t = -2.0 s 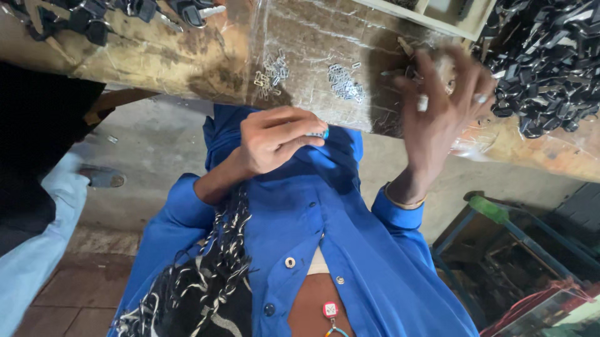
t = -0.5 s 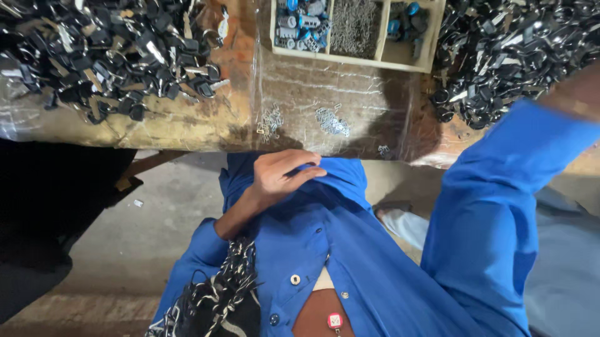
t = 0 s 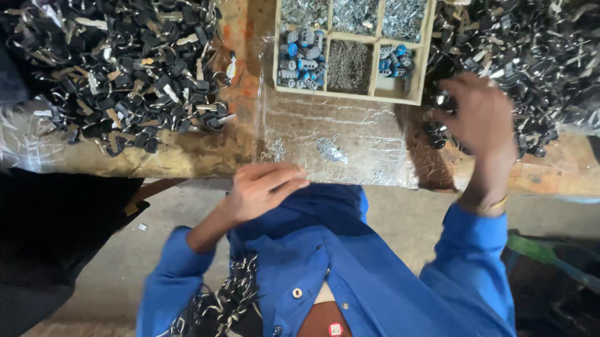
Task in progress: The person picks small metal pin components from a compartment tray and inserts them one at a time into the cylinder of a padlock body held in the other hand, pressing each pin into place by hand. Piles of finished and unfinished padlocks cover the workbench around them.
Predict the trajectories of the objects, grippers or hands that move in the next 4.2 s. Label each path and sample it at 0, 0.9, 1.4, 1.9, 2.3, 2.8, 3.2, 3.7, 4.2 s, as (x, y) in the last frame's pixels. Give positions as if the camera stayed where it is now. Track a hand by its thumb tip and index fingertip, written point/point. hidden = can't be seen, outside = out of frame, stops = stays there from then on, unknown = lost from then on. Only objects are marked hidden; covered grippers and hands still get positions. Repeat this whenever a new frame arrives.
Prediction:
blue-capped metal lock cylinder: hidden hidden (427, 69) (340, 37) (332, 63) (341, 64) stops
black-headed keys on a ring: (439, 100) (384, 123) (388, 120) (382, 125) stops
left hand: (305, 183)/(300, 173) (399, 81)/(400, 80) (420, 76)/(405, 76) (340, 16)/(347, 19) (322, 68)/(330, 52) (335, 76)/(337, 56) (343, 78)/(338, 61) stops
right hand: (438, 106)/(447, 88) (380, 137)/(389, 128) (398, 116)/(410, 110) (351, 78)/(355, 67) (364, 63)/(366, 59) (361, 58)/(366, 54) (357, 64)/(358, 60) (357, 63)/(357, 57) (353, 65)/(358, 58)

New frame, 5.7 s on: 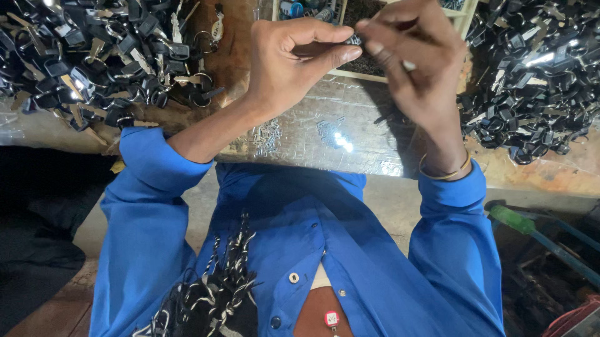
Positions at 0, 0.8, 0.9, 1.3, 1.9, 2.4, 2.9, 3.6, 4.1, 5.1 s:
blue-capped metal lock cylinder: (353, 40) (362, 40) (358, 45) (357, 48) (364, 35) (365, 39) (357, 43) (357, 47) (365, 45) (368, 42)
right hand: (376, 37)/(371, 26) (372, 41)/(380, 32) (368, 47)/(372, 41) (361, 48)/(359, 42) (390, 43)/(389, 33) (389, 32)/(389, 24) (384, 47)/(378, 35) (379, 53)/(372, 41) (383, 44)/(380, 34) (385, 33)/(371, 14)

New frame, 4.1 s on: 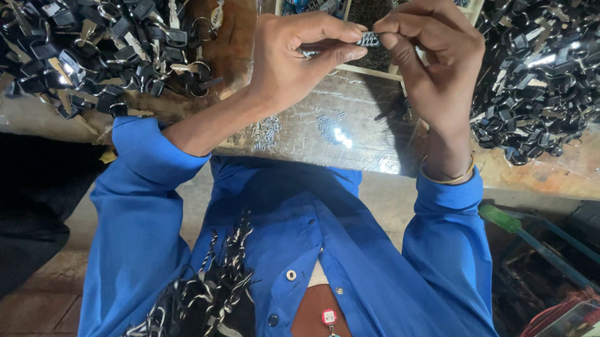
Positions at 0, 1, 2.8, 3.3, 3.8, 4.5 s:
blue-capped metal lock cylinder: (369, 39) (372, 36) (366, 31) (319, 100) (305, 158) (317, 154)
left hand: (357, 49)/(357, 35) (358, 45)/(358, 33) (351, 45)/(350, 28) (302, 105)/(294, 94) (298, 165)/(297, 152) (307, 165)/(308, 153)
right hand: (388, 39)/(385, 28) (390, 28)/(377, 7) (408, 118)/(408, 102) (383, 149)/(399, 149) (354, 170)/(354, 169) (323, 161)/(333, 157)

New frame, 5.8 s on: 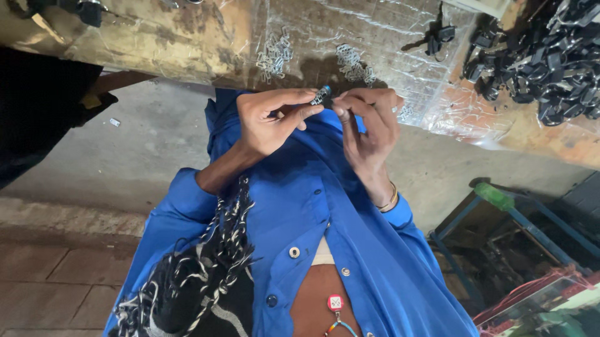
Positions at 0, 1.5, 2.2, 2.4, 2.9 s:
blue-capped metal lock cylinder: (321, 95) (304, 91) (292, 87) (298, 90) (302, 94)
left hand: (313, 109)/(311, 94) (298, 105)/(293, 90) (285, 100)/(281, 88) (291, 104)/(288, 89) (290, 105)/(290, 95)
right hand: (335, 104)/(343, 102) (322, 99)/(325, 95) (313, 110)/(317, 101) (318, 112)/(322, 106) (308, 107)/(311, 101)

